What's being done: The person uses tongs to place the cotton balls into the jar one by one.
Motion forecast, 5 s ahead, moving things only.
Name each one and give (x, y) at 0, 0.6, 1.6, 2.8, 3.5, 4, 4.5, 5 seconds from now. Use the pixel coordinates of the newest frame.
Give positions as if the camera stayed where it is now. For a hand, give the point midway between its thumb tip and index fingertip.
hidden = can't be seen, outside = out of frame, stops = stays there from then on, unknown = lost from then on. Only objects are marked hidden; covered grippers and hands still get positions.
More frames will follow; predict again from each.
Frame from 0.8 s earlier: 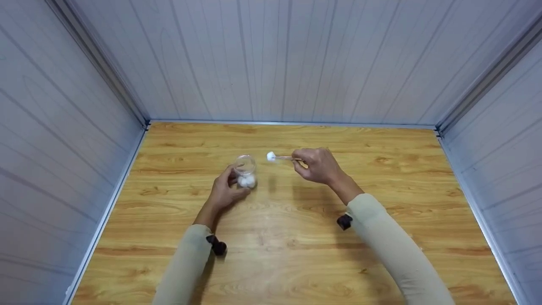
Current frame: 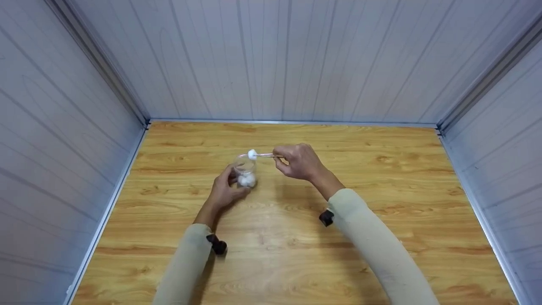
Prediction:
metal tweezers: (270, 155) (262, 161) (263, 162) (293, 165) (312, 166) (315, 166) (315, 169) (313, 172)
white cotton ball: (252, 154) (245, 159) (245, 173) stops
right hand: (274, 157) (265, 162) (264, 163) (294, 165) (315, 167) (318, 168) (316, 172) (312, 176)

